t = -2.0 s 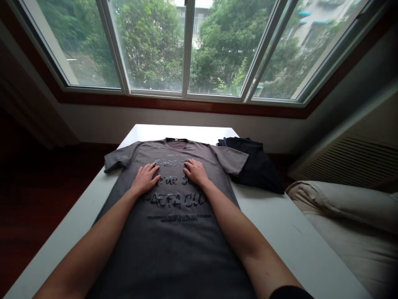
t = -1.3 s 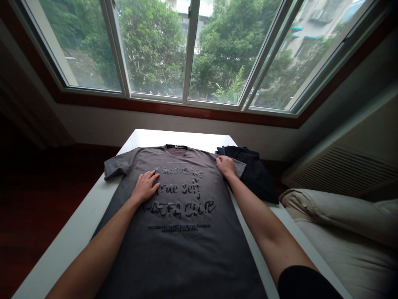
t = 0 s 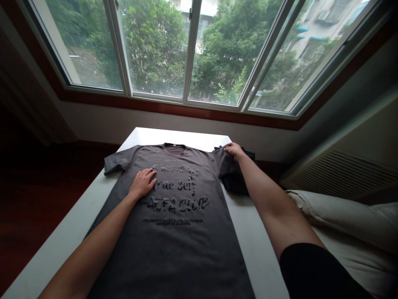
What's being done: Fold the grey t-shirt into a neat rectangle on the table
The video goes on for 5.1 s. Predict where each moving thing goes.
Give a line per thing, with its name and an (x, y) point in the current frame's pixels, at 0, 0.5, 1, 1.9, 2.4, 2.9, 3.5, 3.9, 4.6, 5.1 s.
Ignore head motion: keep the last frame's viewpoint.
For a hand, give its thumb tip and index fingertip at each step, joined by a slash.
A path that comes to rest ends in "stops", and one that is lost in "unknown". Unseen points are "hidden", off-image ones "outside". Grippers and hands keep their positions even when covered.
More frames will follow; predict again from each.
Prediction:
left hand: (156, 179)/(157, 173) (156, 179)/(157, 173) (156, 179)/(157, 172) (114, 162)/(105, 160) (108, 161)/(106, 159) (125, 147)/(124, 143) (151, 162)/(149, 161) (154, 155)/(154, 158) (151, 156)/(144, 151) (156, 154)/(149, 148)

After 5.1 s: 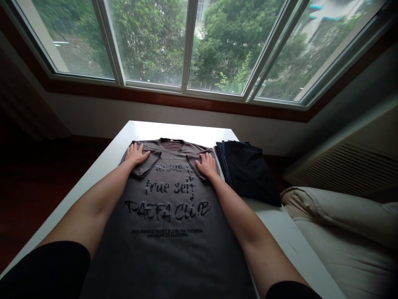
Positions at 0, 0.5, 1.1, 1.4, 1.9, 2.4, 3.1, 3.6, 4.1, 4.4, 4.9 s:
grey t-shirt: (167, 220) (167, 217) (168, 216) (167, 216) (165, 223) (165, 223) (166, 223) (153, 225) (146, 222) stops
left hand: (150, 151)/(141, 144) (149, 149)/(141, 143) (148, 148)/(141, 142) (141, 161)/(136, 152) (150, 181)/(148, 170) outside outside outside outside outside/(203, 275) outside/(213, 276)
right hand: (196, 161)/(201, 155) (195, 161)/(198, 153) (197, 153)/(200, 148) (200, 159)/(203, 151) (203, 170)/(204, 162) (216, 162)/(213, 162) (207, 151)/(207, 149) (194, 139)/(193, 138) (172, 147)/(170, 143) (170, 155)/(171, 150) (167, 156)/(169, 150)

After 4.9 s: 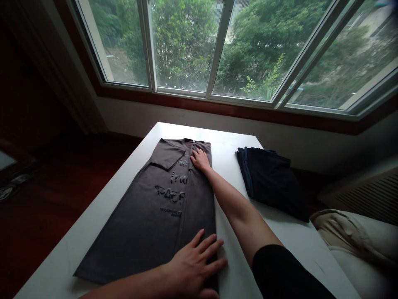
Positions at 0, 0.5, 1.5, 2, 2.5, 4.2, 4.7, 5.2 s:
grey t-shirt: (171, 208) (173, 211) (173, 211) (168, 212) (169, 218) (177, 213) (184, 213) (185, 212)
left hand: outside/(231, 261) (190, 224)/(196, 208) (138, 187)/(134, 176) (141, 180)/(140, 176) (128, 198)/(122, 200) (152, 253)/(137, 255) (164, 298)/(159, 298) (180, 262)/(168, 262)
right hand: (191, 156)/(193, 151) (187, 166)/(187, 162) (176, 231)/(173, 218) outside/(106, 283) (113, 253)/(115, 249) unknown

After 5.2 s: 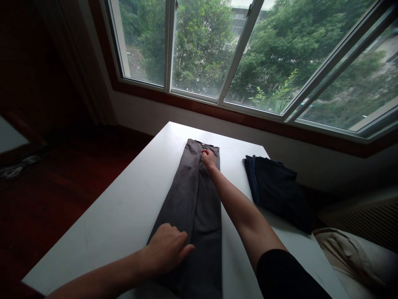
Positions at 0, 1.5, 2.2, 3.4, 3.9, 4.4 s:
grey t-shirt: (193, 208) (198, 205) (202, 210) (211, 229) (209, 243) (202, 193)
left hand: (193, 251)/(181, 250) (148, 248)/(170, 249) (160, 260)/(185, 264) (180, 193)/(196, 202) unknown
right hand: (204, 153)/(201, 152) (221, 296)/(207, 275) (227, 296)/(215, 282) unknown

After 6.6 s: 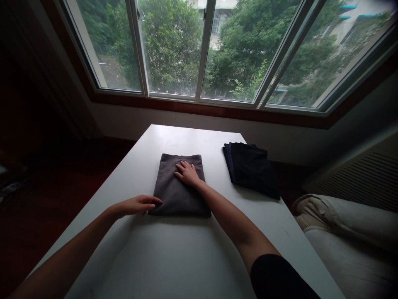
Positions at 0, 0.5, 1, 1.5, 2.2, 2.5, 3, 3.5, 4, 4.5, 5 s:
left hand: (156, 206)/(162, 204) (160, 190)/(160, 193) (190, 203)/(193, 188) (189, 203)/(192, 189) (185, 190)/(189, 180) (179, 185)/(180, 175) (177, 180)/(181, 170) (175, 166)/(173, 159) (173, 168)/(173, 161) stops
right hand: (175, 173)/(177, 165) (195, 168)/(191, 167) (211, 207)/(205, 205) (201, 217)/(194, 217) (199, 189)/(196, 184) (181, 201)/(185, 186) (185, 186)/(184, 179) (188, 167)/(191, 160) (186, 168)/(186, 160) (192, 167)/(193, 160) (191, 167)/(195, 160)

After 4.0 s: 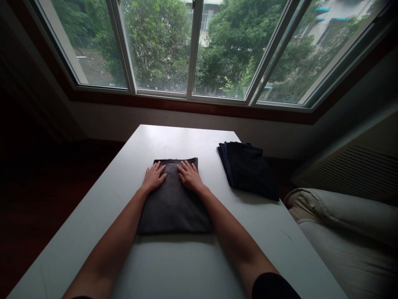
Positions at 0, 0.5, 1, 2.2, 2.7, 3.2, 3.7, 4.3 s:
left hand: (166, 174)/(165, 166) (165, 173)/(164, 165) (164, 173)/(163, 165) (173, 174)/(170, 165) (164, 171)/(162, 163) (167, 172)/(164, 165) (177, 182)/(173, 172) (173, 180)/(172, 171)
right hand: (181, 174)/(180, 165) (188, 173)/(188, 164) (186, 172)/(190, 164) (187, 172)/(190, 164) (174, 183)/(175, 170) (180, 178)/(182, 167) (184, 174)/(183, 167) (180, 178)/(180, 169)

